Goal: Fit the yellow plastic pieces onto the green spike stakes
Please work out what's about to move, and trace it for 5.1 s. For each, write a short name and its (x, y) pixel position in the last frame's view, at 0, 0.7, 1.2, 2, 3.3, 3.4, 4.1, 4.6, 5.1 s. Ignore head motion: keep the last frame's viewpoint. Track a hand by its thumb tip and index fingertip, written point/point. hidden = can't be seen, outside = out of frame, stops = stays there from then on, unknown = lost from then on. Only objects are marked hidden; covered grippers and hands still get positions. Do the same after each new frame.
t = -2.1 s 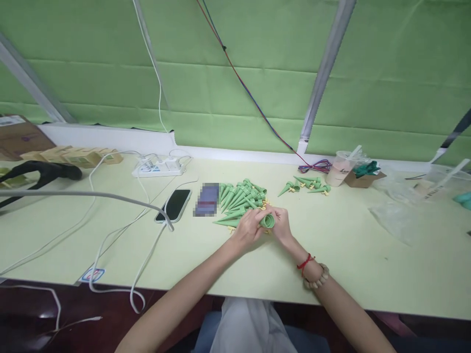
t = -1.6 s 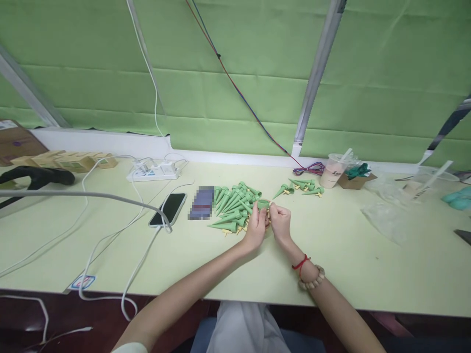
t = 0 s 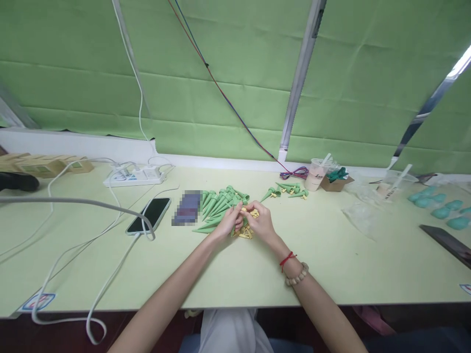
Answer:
green spike stake: (241, 210) (243, 220) (244, 220) (242, 215) (243, 221) (242, 221) (238, 218) (239, 218) (241, 222)
left hand: (244, 201)/(239, 216) (245, 204)/(238, 218) (244, 202)/(239, 217) (243, 202)/(239, 215) (241, 201)/(241, 217) (242, 202)/(241, 218) (224, 195)/(233, 211) (238, 203)/(233, 219) (243, 204)/(240, 217)
right hand: (244, 210)/(245, 212) (246, 206)/(246, 208) (243, 208)/(244, 210) (244, 209)/(243, 206) (244, 210)/(242, 207) (244, 210)/(242, 211) (254, 205)/(254, 207) (239, 217)/(247, 218) (244, 211)/(243, 209)

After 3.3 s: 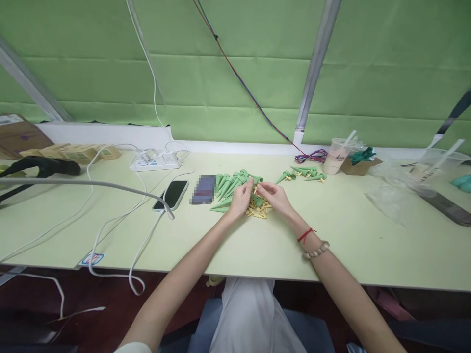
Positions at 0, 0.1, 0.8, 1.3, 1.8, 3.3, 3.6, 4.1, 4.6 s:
left hand: (253, 180)/(253, 196) (254, 181)/(254, 197) (237, 174)/(246, 190) (251, 182)/(246, 198) (256, 182)/(252, 196) (256, 182)/(249, 199) (256, 182)/(247, 200) (256, 180)/(255, 192) (259, 185)/(250, 195)
right hand: (257, 189)/(255, 187) (257, 189)/(255, 191) (267, 185)/(267, 188) (252, 195)/(260, 197) (257, 190)/(255, 189) (254, 193)/(257, 198) (255, 195)/(264, 199) (256, 191)/(255, 191) (256, 193)/(260, 195)

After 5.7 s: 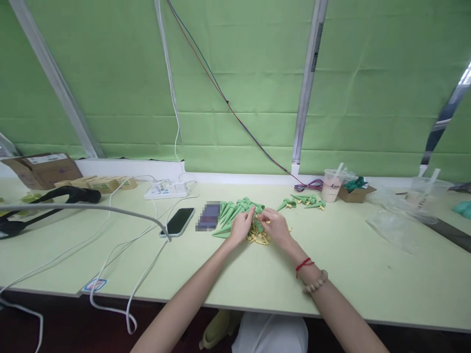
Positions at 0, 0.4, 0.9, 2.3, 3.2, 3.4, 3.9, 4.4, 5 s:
small yellow plastic piece: (261, 217) (260, 215) (259, 221) hidden hidden (261, 220) (263, 221) (266, 222) (269, 223)
left hand: (256, 208)/(250, 224) (255, 207)/(251, 223) (255, 210)/(252, 224) (259, 207)/(261, 210) (257, 205)/(260, 208) (257, 206)/(261, 210) (256, 206)/(260, 211) (254, 206)/(256, 209) (246, 200)/(250, 208)
right hand: (257, 218)/(261, 222) (262, 208)/(259, 219) (259, 216)/(256, 221) (258, 218)/(257, 225) (255, 218)/(256, 221) (259, 221)/(261, 222) (258, 220)/(260, 217) (255, 219)/(259, 224) (265, 218)/(264, 222)

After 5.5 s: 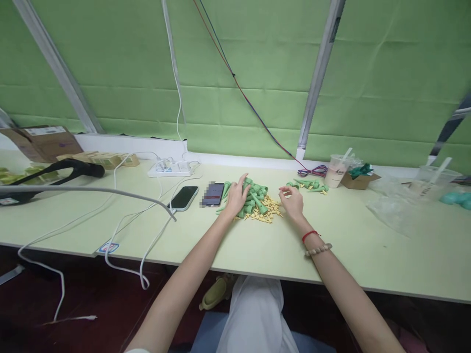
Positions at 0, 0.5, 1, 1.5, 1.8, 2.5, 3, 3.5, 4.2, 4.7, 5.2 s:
green spike stake with yellow piece: (290, 184) (290, 184) (289, 185) (292, 188) (291, 188) (270, 177) (273, 187) (270, 188) (288, 179) (317, 182) (282, 196)
left hand: (249, 186)/(248, 176) (258, 192)/(258, 187) (279, 214)/(281, 211) (266, 200)/(268, 198) (264, 197)/(266, 196) (252, 182)/(250, 176) (254, 183)/(256, 180) (254, 181)/(255, 179) (257, 179)/(261, 177) (271, 183)/(275, 183) (268, 184)/(266, 186)
right hand: (282, 193)/(280, 190) (290, 195)/(299, 188) (281, 195)/(281, 194) (290, 198)/(287, 195) (290, 197)/(286, 191) (275, 184)/(276, 183) (275, 185)/(275, 183) (293, 187)/(289, 193) (281, 190)/(278, 199) (279, 180)/(285, 194) (274, 186)/(276, 202)

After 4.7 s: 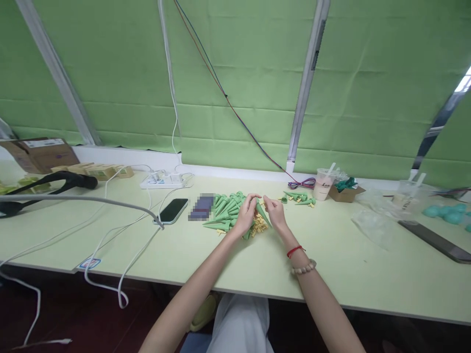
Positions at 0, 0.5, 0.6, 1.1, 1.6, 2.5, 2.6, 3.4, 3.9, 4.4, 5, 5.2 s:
green spike stake with yellow piece: (262, 212) (255, 218) (254, 217) (257, 206) (260, 206) (253, 207) (254, 207) (255, 210) (252, 206) (255, 206) stops
left hand: (257, 198)/(262, 198) (254, 198)/(254, 200) (255, 198)/(252, 199) (263, 207)/(263, 198) (262, 198)/(263, 206) (257, 206)/(257, 202) (257, 206)/(257, 202) unknown
right hand: (265, 195)/(271, 209) (261, 200)/(262, 216) (261, 199)/(261, 217) (264, 199)/(263, 212) (267, 200)/(265, 214) (261, 206)/(267, 216) (262, 206)/(267, 216) (260, 208)/(265, 220) (259, 204)/(259, 214) (263, 203)/(264, 218) (261, 202)/(263, 215) (260, 202)/(263, 214)

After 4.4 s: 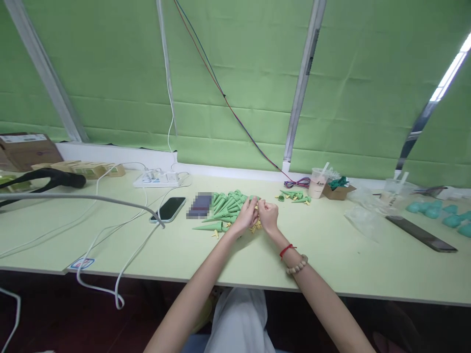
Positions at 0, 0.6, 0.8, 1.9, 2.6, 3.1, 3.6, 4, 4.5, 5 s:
green spike stake with yellow piece: (255, 203) (255, 201) (255, 201) (254, 204) (246, 203) (249, 215) stops
left hand: (257, 196)/(261, 202) (259, 202)/(258, 197) (260, 203)/(258, 195) (262, 200)/(261, 199) (252, 194)/(249, 193) stops
right hand: (262, 200)/(263, 214) (260, 200)/(262, 212) (259, 200)/(262, 211) (264, 202)/(262, 215) (252, 200)/(259, 199) (252, 201)/(263, 201) (251, 200)/(253, 202) (251, 204)/(256, 206) (253, 202)/(252, 200) (253, 203)/(253, 199)

